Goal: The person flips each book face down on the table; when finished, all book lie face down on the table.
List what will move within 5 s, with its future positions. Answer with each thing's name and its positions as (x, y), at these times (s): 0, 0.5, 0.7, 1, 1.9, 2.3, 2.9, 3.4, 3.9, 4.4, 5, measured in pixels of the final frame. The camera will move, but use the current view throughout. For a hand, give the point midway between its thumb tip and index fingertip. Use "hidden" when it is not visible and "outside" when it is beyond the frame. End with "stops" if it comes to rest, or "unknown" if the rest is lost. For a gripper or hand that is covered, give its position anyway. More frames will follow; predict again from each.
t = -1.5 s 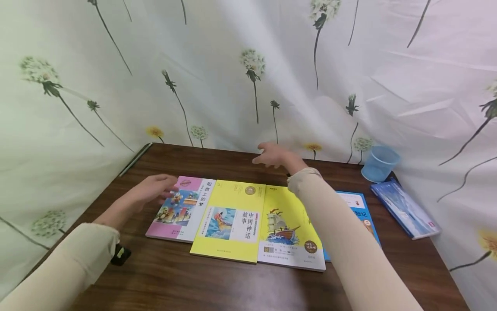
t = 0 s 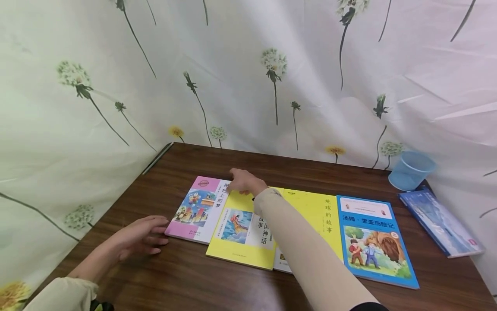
pink book: (200, 209) (200, 209) (200, 209) (199, 209) (196, 204) (195, 203) (195, 200) (196, 202) (197, 204) (194, 205) (191, 202)
left hand: (155, 218) (151, 218) (153, 220) (156, 221) (161, 213) (160, 212) (164, 209) (168, 209) (175, 211) (181, 208) (169, 212)
right hand: (218, 180) (214, 183) (214, 183) (214, 182) (209, 177) (191, 174) (187, 168) (184, 163) (190, 160) (197, 161) (200, 157)

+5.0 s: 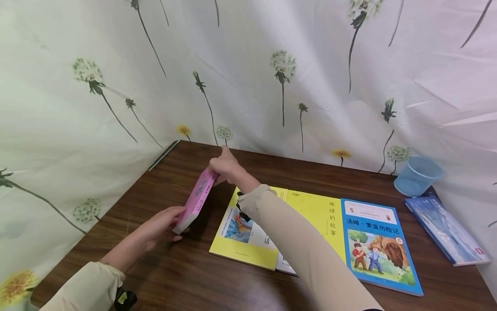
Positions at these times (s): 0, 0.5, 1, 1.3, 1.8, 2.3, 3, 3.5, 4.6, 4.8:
left hand: (175, 209) (168, 209) (169, 213) (163, 209) (161, 207) (156, 210) (155, 210) (152, 209) (197, 235) (198, 237)
right hand: (207, 156) (211, 159) (214, 168) (215, 171) (215, 172) (219, 173) (219, 174) (220, 173) (263, 189) (264, 189)

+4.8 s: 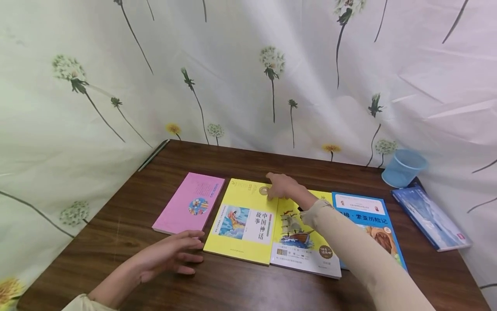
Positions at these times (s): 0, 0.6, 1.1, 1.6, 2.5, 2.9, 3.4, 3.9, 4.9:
yellow Chinese mythology book: (243, 219) (243, 219) (243, 219) (243, 219) (246, 217) (245, 217) (245, 218) (246, 218) (250, 212)
left hand: (190, 236) (190, 236) (192, 235) (197, 230) (205, 226) (206, 227) (207, 226) (209, 224) (214, 218)
right hand: (257, 186) (257, 186) (258, 185) (258, 185) (250, 180) (227, 173) (218, 172) (215, 169) (223, 151)

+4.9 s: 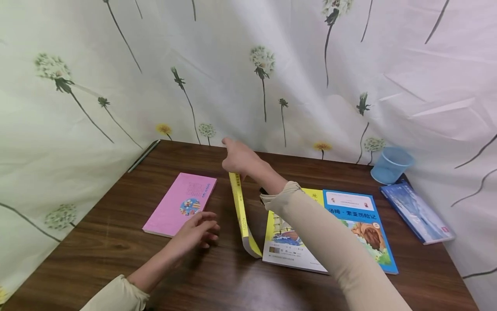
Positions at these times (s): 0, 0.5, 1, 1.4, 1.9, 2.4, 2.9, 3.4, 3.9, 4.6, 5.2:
yellow Chinese mythology book: (241, 212) (234, 194) (233, 193) (234, 198) (234, 208) (235, 213) (235, 214) (236, 216) (236, 217) (235, 216) (232, 216)
left hand: (205, 218) (208, 220) (201, 219) (195, 217) (193, 219) (192, 220) (190, 220) (187, 226) stops
right hand: (215, 151) (228, 139) (238, 142) (244, 153) (248, 166) (249, 174) (252, 176) (251, 178) (255, 179) (253, 180) (251, 181)

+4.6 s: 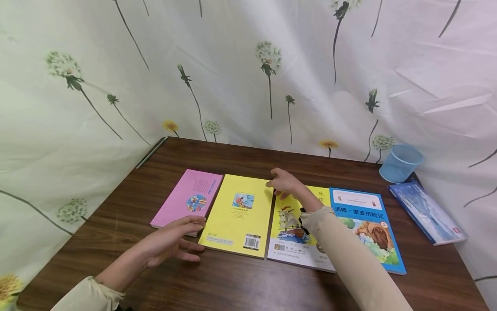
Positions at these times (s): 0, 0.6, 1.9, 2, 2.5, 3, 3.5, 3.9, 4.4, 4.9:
left hand: (193, 221) (192, 220) (219, 226) (230, 226) (256, 235) (258, 240) (259, 240) (260, 238) (267, 234) (267, 235)
right hand: (259, 177) (256, 178) (267, 176) (278, 176) (311, 187) (310, 189) (310, 188) (311, 187) (311, 188) (305, 181)

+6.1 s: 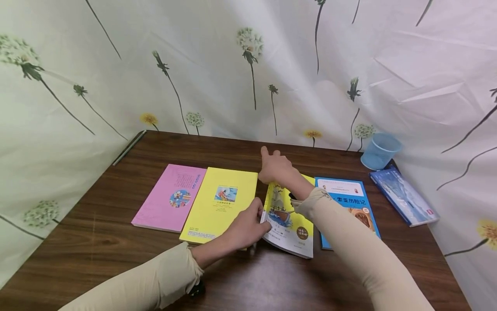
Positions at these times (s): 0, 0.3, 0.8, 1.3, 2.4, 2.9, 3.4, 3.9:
yellow and white book with sailing ship cover: (288, 214) (289, 216) (296, 208) (299, 195) (299, 190) (291, 206) (288, 213) (287, 213)
left hand: (255, 220) (256, 220) (268, 214) (265, 218) (263, 220) (253, 227) (251, 233) (248, 233)
right hand: (252, 161) (256, 159) (270, 145) (291, 144) (308, 141) (301, 166) (296, 177) (296, 177)

